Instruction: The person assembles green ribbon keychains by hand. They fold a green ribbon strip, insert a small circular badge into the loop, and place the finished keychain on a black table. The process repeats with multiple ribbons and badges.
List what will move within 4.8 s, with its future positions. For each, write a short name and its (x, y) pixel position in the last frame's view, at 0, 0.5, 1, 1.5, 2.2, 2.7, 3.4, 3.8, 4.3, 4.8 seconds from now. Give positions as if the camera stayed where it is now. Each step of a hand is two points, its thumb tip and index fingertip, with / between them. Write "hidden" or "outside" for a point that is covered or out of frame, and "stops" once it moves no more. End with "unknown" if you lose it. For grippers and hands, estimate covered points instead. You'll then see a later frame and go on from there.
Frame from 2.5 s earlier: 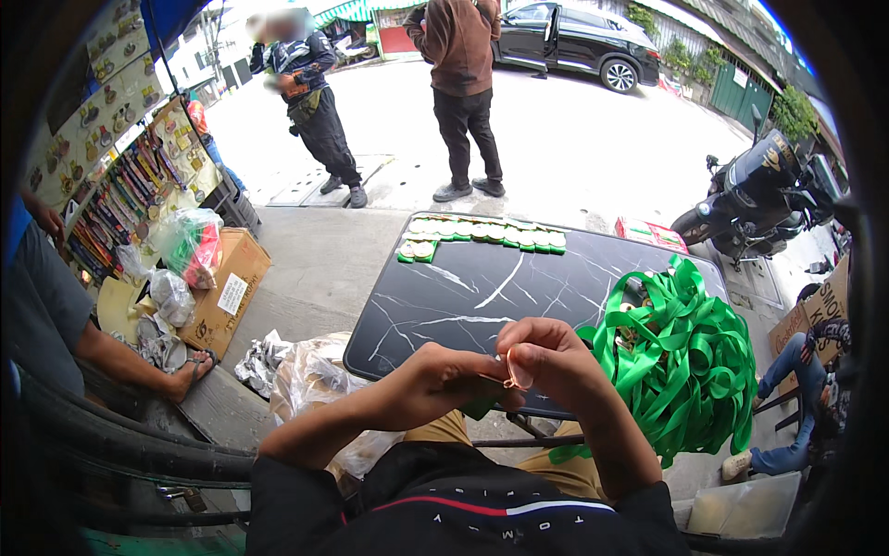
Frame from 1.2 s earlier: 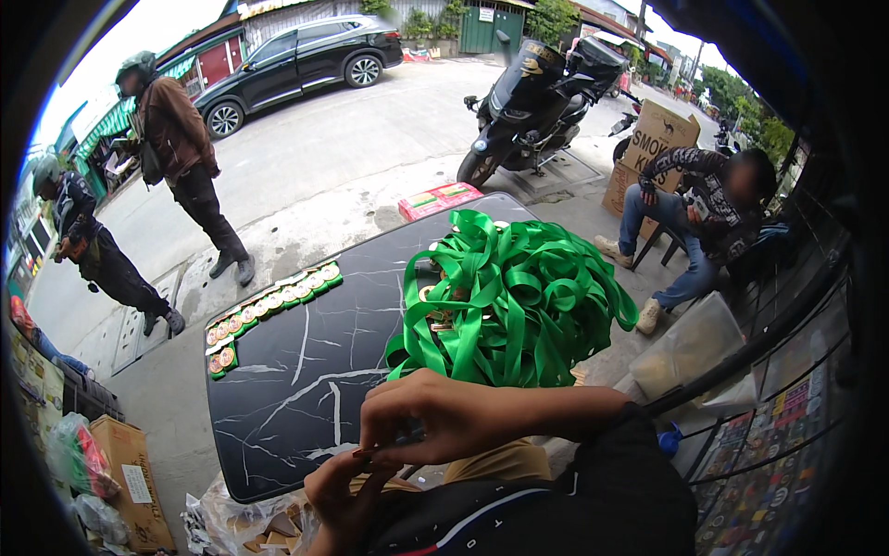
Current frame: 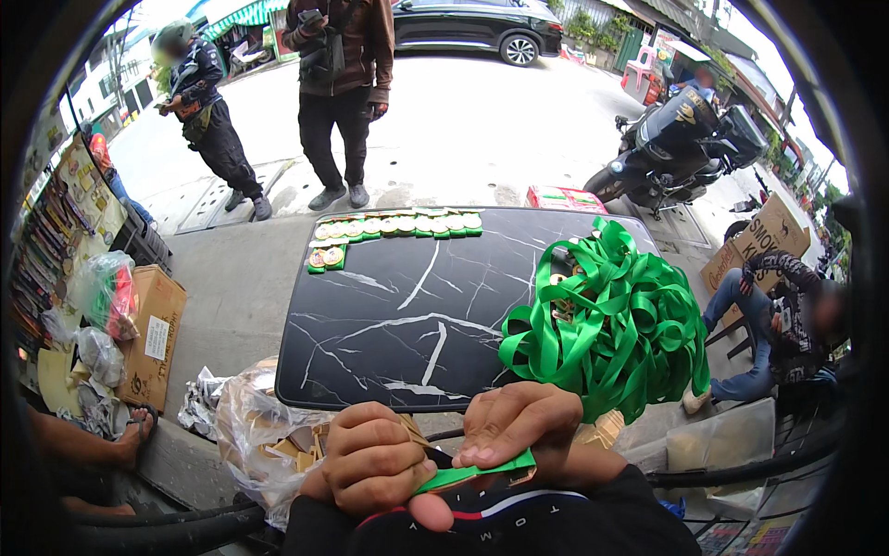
bronze medal with green ribbon: (475, 475) (470, 434) (417, 319) (356, 259) (360, 253) (357, 254) stops
bronze medal with green ribbon: hidden hidden hidden hidden hidden hidden hidden (578, 242) (604, 232) (549, 294)
left hand: (457, 498)/(430, 469) (452, 478)/(416, 458) (378, 321)/(360, 327) (342, 275)/(339, 264) (361, 276)/(362, 265) (356, 277)/(358, 265) (368, 289)/(374, 283) (491, 383)/(507, 375) (512, 385)/(533, 370) (535, 295)/(542, 294)
right hand: (475, 482)/(479, 456) (461, 447)/(462, 416) (432, 308)/(424, 294) (359, 251)/(363, 242) (369, 244)/(373, 229) (564, 239)/(568, 225) (593, 296)/(598, 286) (579, 234)/(577, 227) (613, 218)/(614, 215) (581, 277)/(576, 269)

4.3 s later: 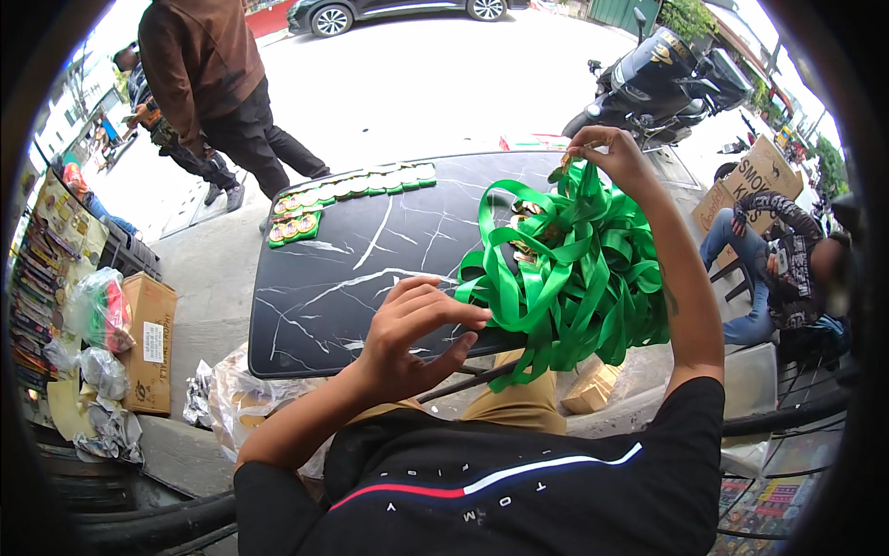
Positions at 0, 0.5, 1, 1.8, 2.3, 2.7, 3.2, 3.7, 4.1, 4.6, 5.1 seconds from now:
bronze medal with green ribbon: (564, 167) (499, 234) (496, 224) (503, 379) (562, 303) (635, 222) (709, 319) (771, 385) (760, 387) (772, 416) (741, 383)
left hand: (462, 334)/(479, 316) (483, 237)/(494, 236) (456, 241)/(455, 210) (469, 303)/(542, 345) (602, 159)/(610, 167) (650, 97)/(648, 85) (606, 219)/(597, 185) (605, 301)/(595, 224) (657, 283)/(666, 218) (605, 205)/(609, 210) (639, 249)/(646, 234)
right hand: (572, 151)/(573, 149) (531, 213)/(525, 205) (513, 261)/(543, 257) (429, 512)/(408, 524) (528, 357)/(507, 319) (630, 278)/(596, 257) (736, 310)/(717, 250) (797, 448)/(821, 407) (796, 456)/(821, 416) (795, 483)/(818, 450) (758, 436)/(745, 375)

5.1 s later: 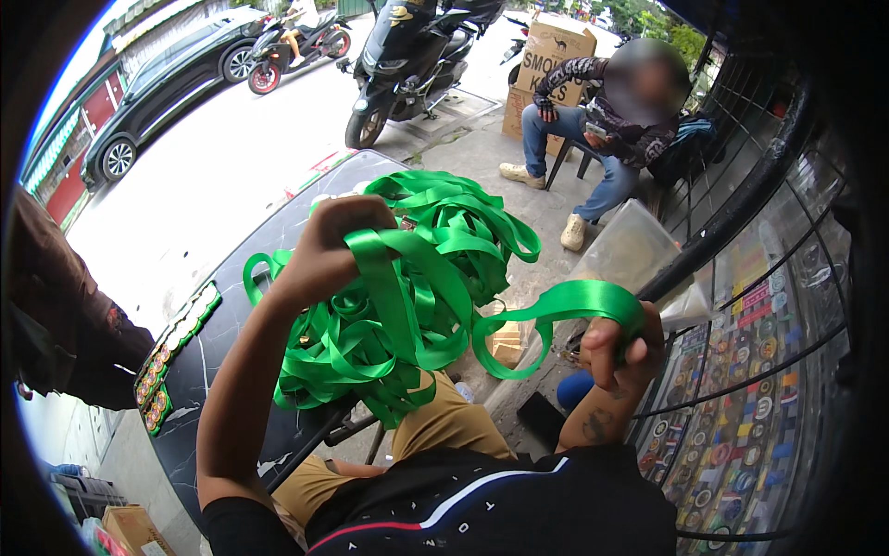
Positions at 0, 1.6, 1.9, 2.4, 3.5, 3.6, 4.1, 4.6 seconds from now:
bronze medal with green ribbon: (583, 306) (268, 494) (283, 502) (292, 485) (286, 485) (288, 483) (295, 485) (288, 488)
left hand: (383, 249)/(386, 226) (248, 500)/(235, 462) (294, 501)/(307, 456) (284, 491)/(316, 456) (299, 486)/(267, 463) (298, 490)/(277, 470) (291, 487)/(274, 484) (305, 496)/(273, 480)
right hand: (652, 344)/(584, 292) (393, 469)/(385, 471) (367, 487)/(352, 491) (327, 492)/(309, 490) (320, 491)/(287, 485) (320, 492)/(287, 487) (322, 492)/(292, 489) (306, 494)/(300, 494)

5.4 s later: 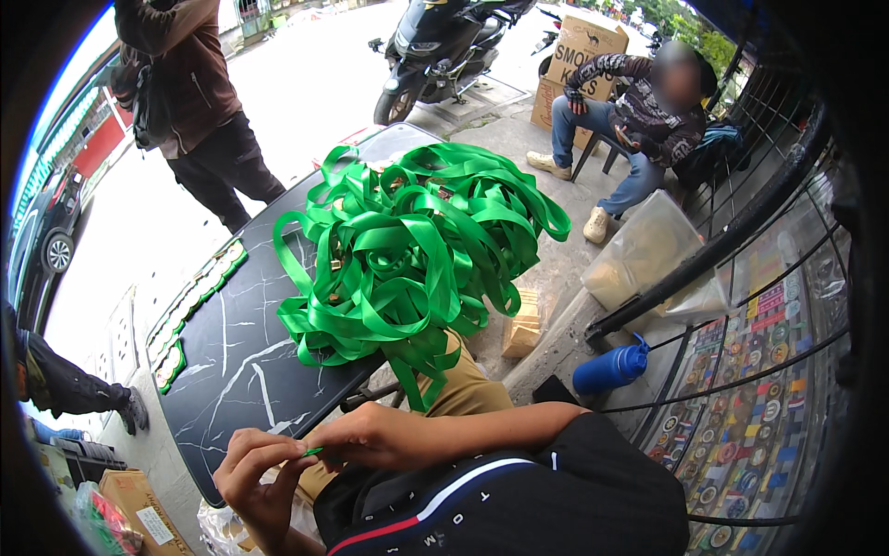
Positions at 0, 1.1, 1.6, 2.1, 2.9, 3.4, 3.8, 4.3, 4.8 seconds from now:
bronze medal with green ribbon: (314, 452) (303, 468) (374, 466) (323, 503) (277, 391) (214, 373) (255, 395) (298, 391) (267, 341)
left hand: (321, 457)/(294, 450) (294, 464)/(266, 464) (308, 450)/(325, 434) (174, 500)/(166, 474) (271, 398)/(265, 356) (158, 373)/(152, 323) (193, 311)/(210, 282) (258, 310)/(283, 285) (228, 331)/(239, 271)
right hand: (325, 456)/(315, 455) (327, 476)/(312, 474) (485, 471)/(404, 517) (457, 508)/(435, 530) (287, 400)/(288, 422) (324, 408)/(313, 402) (365, 478)/(346, 484) (379, 466)/(368, 483) (330, 404)/(321, 296)

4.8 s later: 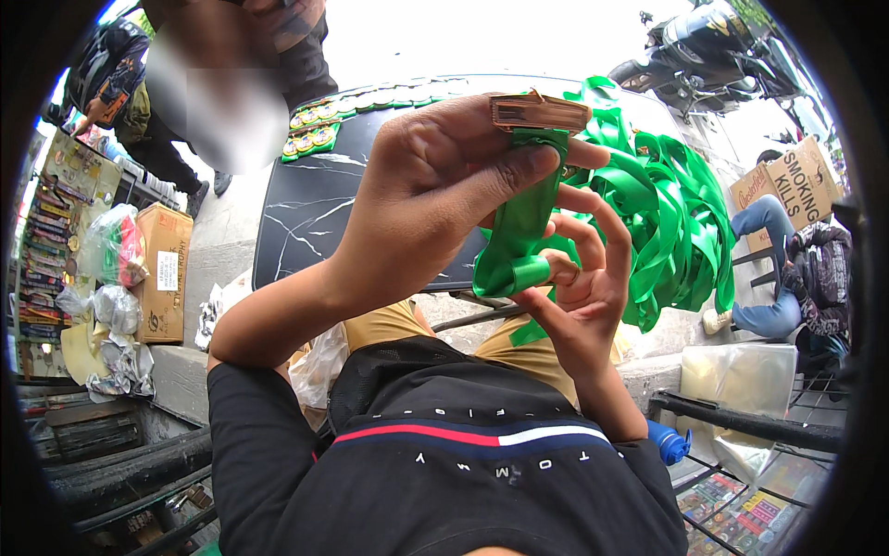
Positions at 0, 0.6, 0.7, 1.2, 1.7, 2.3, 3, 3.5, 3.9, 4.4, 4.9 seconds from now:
bronze medal with green ribbon: (528, 188) (516, 165) (506, 162) (490, 181) (502, 233) (499, 216) (501, 266) (441, 278) (454, 278) (488, 269) (482, 257)
left hand: (543, 148)/(576, 107) (542, 264)/(542, 96) (536, 238)/(534, 95) (520, 197)/(514, 136) (510, 238)/(526, 178) (502, 200)/(526, 186) (497, 290)/(536, 256) (436, 277)/(445, 190) (450, 277)/(461, 196) (468, 283)/(474, 237) (457, 268)/(467, 246)
right hand: (514, 291)/(588, 192) (513, 272)/(583, 170) (508, 281)/(576, 171) (519, 283)/(504, 278) (524, 274)/(517, 260) (516, 268)/(523, 246) (570, 205)/(476, 246) (469, 362)/(455, 309) (486, 290)/(472, 263) (500, 253)/(503, 240) (513, 245)/(509, 230)

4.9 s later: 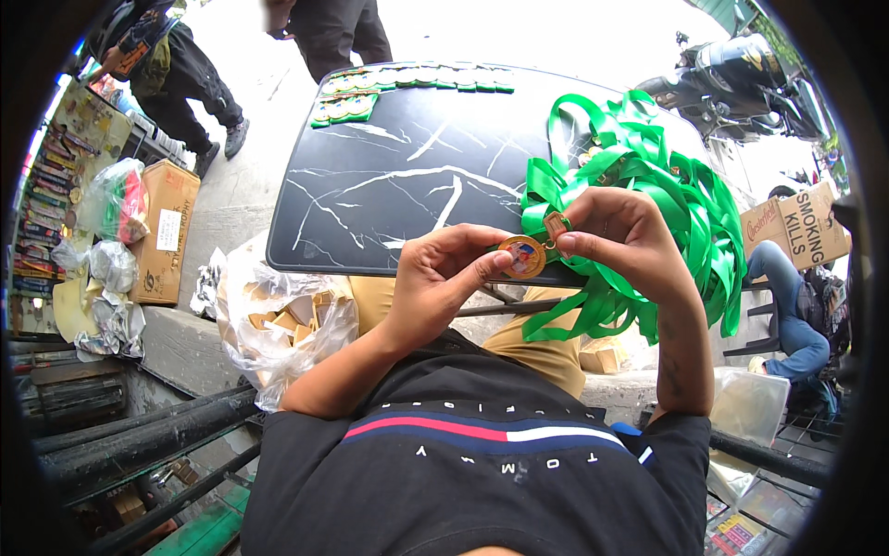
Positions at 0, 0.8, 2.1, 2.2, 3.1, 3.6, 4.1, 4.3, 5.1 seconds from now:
bronze medal with green ribbon: (529, 253) (496, 242) (396, 109) (397, 109) (392, 105) (388, 113) (385, 104) stops
left hand: (503, 261)/(513, 240) (475, 244)/(477, 229) (394, 133)/(377, 107) (393, 132)/(373, 108) (392, 136)/(385, 112) (385, 138)/(382, 112) (522, 324)/(545, 229) (495, 264)/(500, 178) (518, 289)/(528, 283)
right hand: (565, 246)/(560, 230) (532, 251)/(539, 223) (398, 100)/(392, 92) (398, 101)/(392, 93) (394, 103)/(387, 90) (386, 114)/(384, 108) (470, 309)/(447, 284) (600, 140)/(576, 127) (685, 104)/(695, 104)

